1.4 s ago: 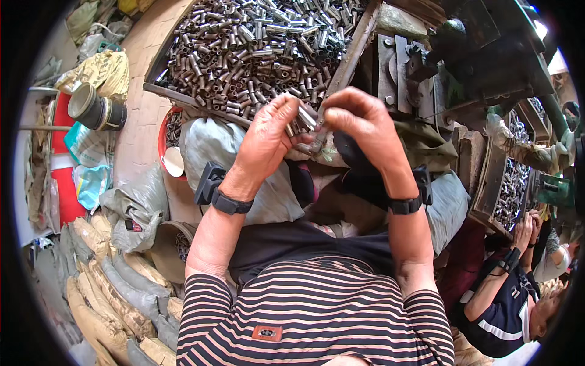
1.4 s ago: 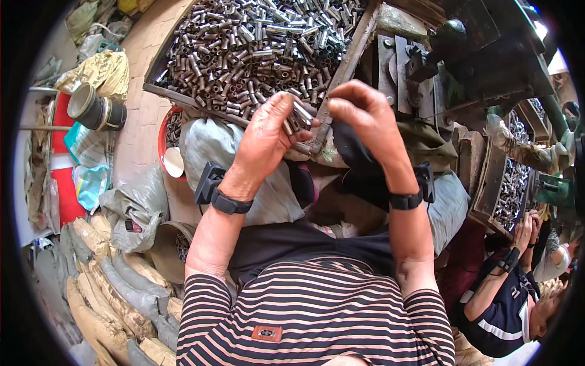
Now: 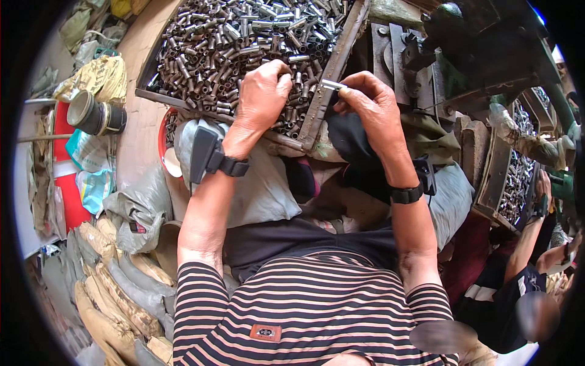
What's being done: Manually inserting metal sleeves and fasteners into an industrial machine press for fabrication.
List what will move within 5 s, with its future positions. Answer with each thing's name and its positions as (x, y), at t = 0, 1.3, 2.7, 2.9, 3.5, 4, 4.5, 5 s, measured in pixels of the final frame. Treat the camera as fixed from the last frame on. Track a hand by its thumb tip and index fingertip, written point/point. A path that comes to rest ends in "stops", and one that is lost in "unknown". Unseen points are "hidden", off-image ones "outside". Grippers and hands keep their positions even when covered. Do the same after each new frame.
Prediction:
green press handwheel with cloth-wrapped rim: (536, 126) (536, 126) (536, 126) (536, 126) (536, 126) (536, 126) (548, 119) (549, 118)
handful of metal sleeves: hidden hidden (374, 141) (380, 145) (394, 155) (409, 148) (379, 78) (379, 61)
shiny metal sleeve: (333, 85) (338, 96) (404, 133) (407, 138) (417, 146) (425, 141) (393, 63) (393, 50)
dark metal insert: hidden (300, 77) (392, 128) (397, 134) hidden hidden hidden hidden
left hand: (291, 74)/(286, 72) (294, 79)/(297, 75) (383, 126)/(388, 121) (394, 133)/(396, 126) (412, 147)/(411, 141) (422, 136)/(421, 134) (385, 63)/(384, 60) (385, 43)/(385, 46)
right hand: (343, 89)/(342, 89) (352, 92)/(350, 92) (419, 135)/(418, 133) (424, 140)/(420, 138) (425, 150)/(427, 150) (432, 144)/(432, 146) (552, 166)/(548, 138) (556, 123)/(557, 121)

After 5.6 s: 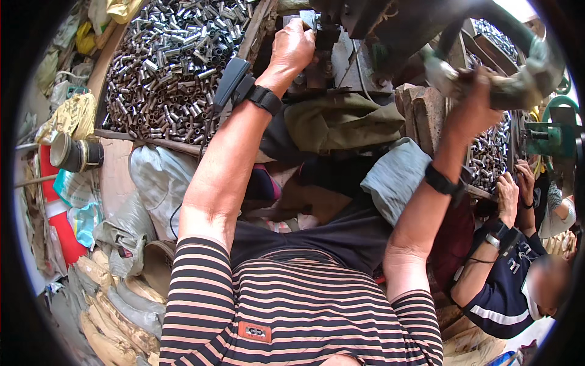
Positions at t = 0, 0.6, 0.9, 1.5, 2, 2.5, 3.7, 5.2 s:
green press handwheel with cloth-wrapped rim: (494, 57) (494, 61) (495, 57) (496, 62) (493, 59) (492, 62) (489, 58) (478, 61)
left hand: (311, 29)/(308, 32) (301, 25)/(299, 29) (313, 30)/(312, 33) (303, 28)/(301, 31) (300, 28)/(291, 31) (303, 29)/(305, 33) (271, 84)/(261, 77) (211, 106)/(209, 92)
right hand: (478, 67)/(480, 67) (513, 57)/(507, 46) (487, 64)/(490, 66) (511, 56)/(502, 48) (484, 64)/(484, 63) (506, 60)/(499, 49) (468, 68)/(469, 65) (219, 68)/(219, 64)

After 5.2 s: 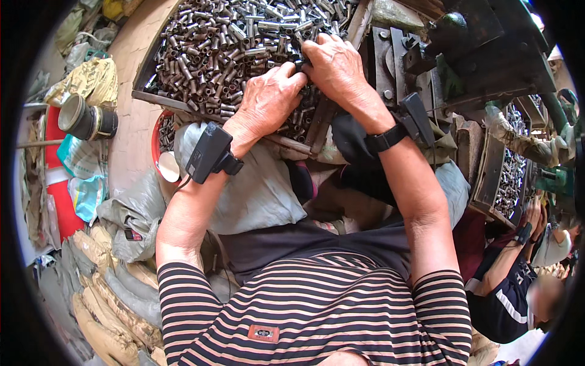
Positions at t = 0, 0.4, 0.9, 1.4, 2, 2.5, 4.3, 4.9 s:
shiny metal sleeve: hidden (293, 66) (340, 93) (347, 112) (341, 120) (332, 126) hidden hidden
shiny metal sleeve: hidden hidden hidden hidden hidden hidden (341, 100) (327, 103)
left hand: (294, 96)/(298, 81) (287, 86)/(286, 72) (293, 84)/(297, 87) (317, 104)/(324, 100) (325, 113)/(330, 111) (315, 116)/(328, 111) (314, 93)/(321, 92) (310, 95)/(315, 90)
right hand: (311, 60)/(311, 55) (302, 70)/(304, 61) (352, 97)/(345, 92) (360, 119)/(359, 108) (355, 129)/(355, 121) (343, 126)/(339, 123) (357, 99)/(353, 99) (334, 132)/(324, 110)

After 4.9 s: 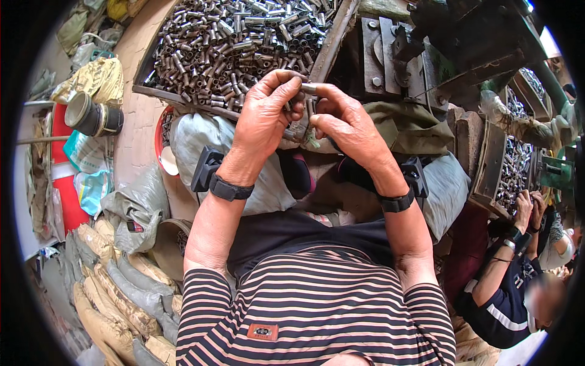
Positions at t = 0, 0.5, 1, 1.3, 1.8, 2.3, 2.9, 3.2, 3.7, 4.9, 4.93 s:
shiny metal sleeve: (309, 88) (324, 89) (313, 97) (306, 95) hidden hidden hidden hidden hidden hidden hidden
handful of metal sleeves: (289, 107) (294, 108) (288, 119) (282, 107) (273, 88) hidden hidden hidden hidden (292, 107) (292, 107)
shiny metal sleeve: hidden hidden hidden hidden hidden (325, 32) (332, 69) (328, 75) (322, 85) stops
left hand: (291, 81)/(297, 76) (301, 89)/(304, 85) (301, 93)/(307, 87) (296, 88)/(302, 83) (256, 64)/(275, 73) (286, 61)/(286, 64) (293, 73)/(283, 64) (289, 75)/(284, 65) (294, 79)/(298, 77) stops
right hand: (317, 116)/(307, 96) (341, 87)/(341, 88) (325, 98)/(326, 99) (318, 92)/(315, 96) (329, 45)/(337, 43) (332, 36)/(339, 33) (345, 70)/(345, 73) (339, 76)/(338, 74) (337, 86)/(331, 82) (339, 86)/(338, 86) (340, 86)/(338, 86)

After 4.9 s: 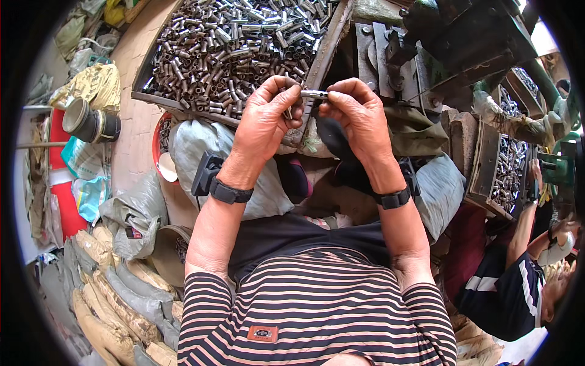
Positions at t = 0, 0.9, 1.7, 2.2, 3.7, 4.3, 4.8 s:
handful of metal sleeves: (289, 113) (281, 92) hidden hidden (297, 105) (328, 113) (344, 116)
shiny metal sleeve: hidden hidden (318, 49) (328, 75) (330, 90) (363, 105) (375, 110)
dark metal insert: hidden hidden hidden (303, 74) (315, 88) (348, 100) (364, 104)
left hand: (292, 86)/(295, 86) (267, 70)/(273, 77) (301, 72)/(295, 67) (298, 70)/(291, 68) (304, 84)/(308, 81) (337, 96)/(342, 91) (354, 102)/(358, 95)
right hand: (335, 91)/(333, 91) (329, 63)/(337, 56) (330, 49)/(331, 45) (341, 76)/(336, 77) (344, 91)/(342, 87) (377, 103)/(369, 103) (389, 109)/(382, 110)

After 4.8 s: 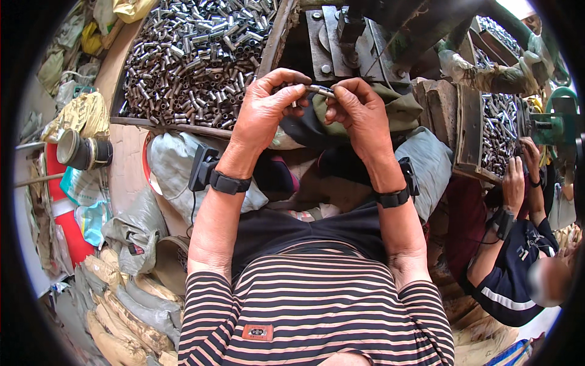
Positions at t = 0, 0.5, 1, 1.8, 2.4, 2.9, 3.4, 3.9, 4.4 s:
green press handwheel with cloth-wrapped rim: (495, 53) (495, 53) (495, 53) (503, 44) (503, 42) (505, 47) (503, 51) (502, 47) (503, 52)
handful of metal sleeves: (294, 103) (312, 105) (316, 99) (317, 59) hidden hidden hidden hidden hidden
shiny metal sleeve: (325, 91) (333, 94) (341, 93) (323, 44) hidden hidden hidden hidden hidden
left hand: (301, 87)/(305, 80) (315, 83)/(327, 84) (313, 76)/(325, 76) (313, 42)/(312, 43) (332, 21)/(332, 25) (324, 20)/(323, 28) (328, 23)/(327, 27) (319, 23)/(313, 32) (332, 22)/(331, 28)
right hand: (341, 87)/(335, 89) (345, 92)/(342, 94) (356, 89)/(352, 91) (502, 80)/(507, 72) (514, 45)/(519, 45) (502, 54)/(501, 55) (514, 49)/(513, 50) (498, 53)/(500, 55) (511, 47)/(511, 49)

